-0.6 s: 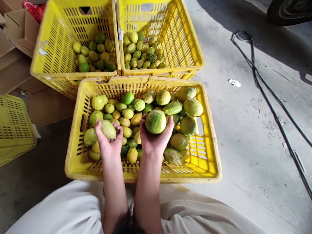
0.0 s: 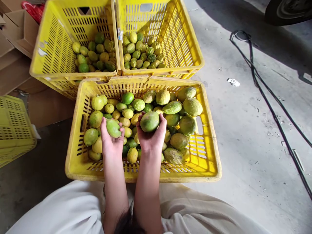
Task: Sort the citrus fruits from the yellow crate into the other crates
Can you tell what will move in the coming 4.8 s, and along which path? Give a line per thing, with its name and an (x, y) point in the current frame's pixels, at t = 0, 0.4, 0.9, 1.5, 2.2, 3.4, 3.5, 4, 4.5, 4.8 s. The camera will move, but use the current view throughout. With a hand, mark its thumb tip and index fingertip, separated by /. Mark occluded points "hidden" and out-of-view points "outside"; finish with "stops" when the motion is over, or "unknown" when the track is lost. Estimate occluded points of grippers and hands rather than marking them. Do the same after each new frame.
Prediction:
small pale green lemon: (113, 128) (112, 125) (111, 127) (113, 121) (111, 129) (113, 128) (114, 128) (115, 129) (118, 127) (115, 129)
large green lemon: (150, 122) (151, 120) (163, 120) (151, 117) (156, 114) (145, 120) (147, 119) (145, 123) (147, 122) (148, 120)
left hand: (102, 116)/(110, 120) (99, 118)/(113, 117) (100, 119)/(110, 118) (103, 113)/(111, 114) (102, 122)/(109, 120) (106, 114)/(111, 117) (106, 114)/(111, 117) (107, 114)/(112, 118) (108, 117)/(117, 114) (108, 115)/(113, 118)
right hand: (161, 111)/(154, 113) (160, 110)/(150, 111) (180, 112)/(162, 112) (166, 110)/(160, 106) (167, 109)/(158, 105) (155, 108)/(147, 110) (158, 108)/(150, 110) (162, 109)/(148, 113) (158, 109)/(150, 111) (160, 109)/(153, 111)

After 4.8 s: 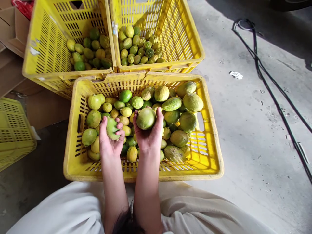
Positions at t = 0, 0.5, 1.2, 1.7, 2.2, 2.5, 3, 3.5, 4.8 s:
small pale green lemon: (113, 129) (113, 127) (111, 128) (112, 125) (112, 120) (108, 122) (111, 130) (110, 129) (107, 123)
large green lemon: (146, 118) (146, 118) (145, 116) (146, 117) (146, 118) (148, 118) (158, 119) (147, 118) (144, 113)
left hand: (105, 114)/(110, 118) (100, 119)/(110, 116) (99, 117)/(110, 113) (100, 117)/(111, 114) (102, 115)/(108, 113) (94, 114)/(105, 114) (104, 116)/(105, 119) (105, 118)/(107, 116) (94, 117)/(106, 115)
right hand: (157, 106)/(150, 109) (157, 106)/(146, 106) (156, 105)/(146, 107) (157, 108)/(145, 107) (160, 105)/(149, 107) (161, 106)/(154, 109) (169, 109)/(158, 110) (161, 106)/(152, 107) (156, 103)/(145, 105)

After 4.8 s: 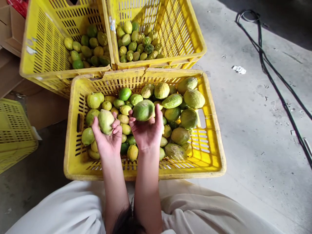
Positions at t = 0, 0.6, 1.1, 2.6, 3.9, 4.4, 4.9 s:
small pale green lemon: (106, 122) (108, 120) (108, 122) (113, 118) (109, 98) hidden hidden
large green lemon: (144, 110) (148, 108) (145, 113) (147, 119) hidden hidden hidden
left hand: (92, 116)/(105, 113) (95, 116)/(106, 112) (97, 115)/(109, 111) (106, 115)/(108, 107) (105, 88)/(107, 85) unknown
right hand: (156, 100)/(144, 103) (162, 103)/(150, 102) (156, 107)/(150, 104) (158, 104)/(149, 105) (133, 89)/(131, 100) (120, 96)/(116, 97) (125, 92)/(124, 92)

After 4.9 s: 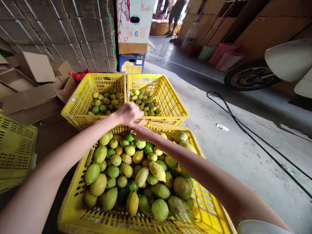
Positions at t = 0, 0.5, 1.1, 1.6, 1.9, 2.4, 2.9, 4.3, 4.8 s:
small round yellow lemon: (130, 150) (130, 150) (131, 152) (120, 139) (119, 135) (125, 144) (123, 145) (128, 144) (127, 144)
bright green lime: (130, 137) (130, 137) (130, 137) (130, 138) (144, 133) (147, 146) (149, 145) (147, 149) (146, 148)
left hand: (144, 122)/(135, 123) (134, 151)/(130, 133) (131, 155)/(134, 149) (125, 142)/(123, 140) (118, 129)/(121, 128) (125, 137)/(128, 137) stops
right hand: (133, 134)/(131, 133) (137, 152)/(130, 131) (133, 143)/(129, 131) (132, 144)/(128, 132) (146, 125)/(136, 131) (148, 138)/(146, 141) (148, 138)/(148, 140) (150, 135)/(143, 143) (147, 137)/(142, 141)

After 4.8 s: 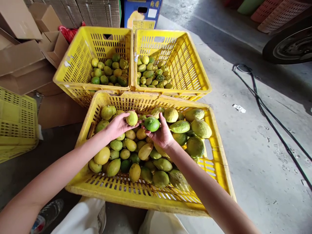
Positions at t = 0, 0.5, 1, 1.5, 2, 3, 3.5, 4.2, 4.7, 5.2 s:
left hand: (130, 113)/(134, 111) (129, 113)/(134, 112) (135, 117)/(134, 114) (133, 113)/(133, 114) (131, 114)/(135, 114) (132, 116)/(131, 117) (129, 111)/(133, 114) (132, 116)/(132, 116) (128, 117)/(133, 113) (128, 113)/(129, 115)
right hand: (155, 111)/(148, 116) (155, 113)/(148, 114) (152, 114)/(148, 114) (157, 113)/(150, 115) (153, 118)/(149, 117) (152, 114)/(148, 118) (153, 113)/(148, 119) (157, 111)/(149, 116) stops

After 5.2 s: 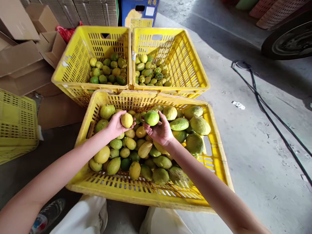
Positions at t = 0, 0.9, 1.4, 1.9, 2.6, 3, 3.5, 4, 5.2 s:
small round yellow lemon: (127, 120) (129, 118) (129, 117) (127, 117) (126, 117) (131, 116) (122, 116) (130, 117) (127, 114)
bright green lime: (152, 118) (157, 120) (152, 120) (153, 119) (154, 120) (151, 119) (152, 119) (154, 121) (154, 116)
left hand: (127, 112)/(128, 113) (128, 113)/(132, 112) (125, 113)/(131, 110) (124, 110)/(130, 111) (124, 107)/(129, 110) (131, 114)/(131, 111) (121, 101)/(126, 110) (126, 113)/(133, 110) (123, 112)/(128, 108)

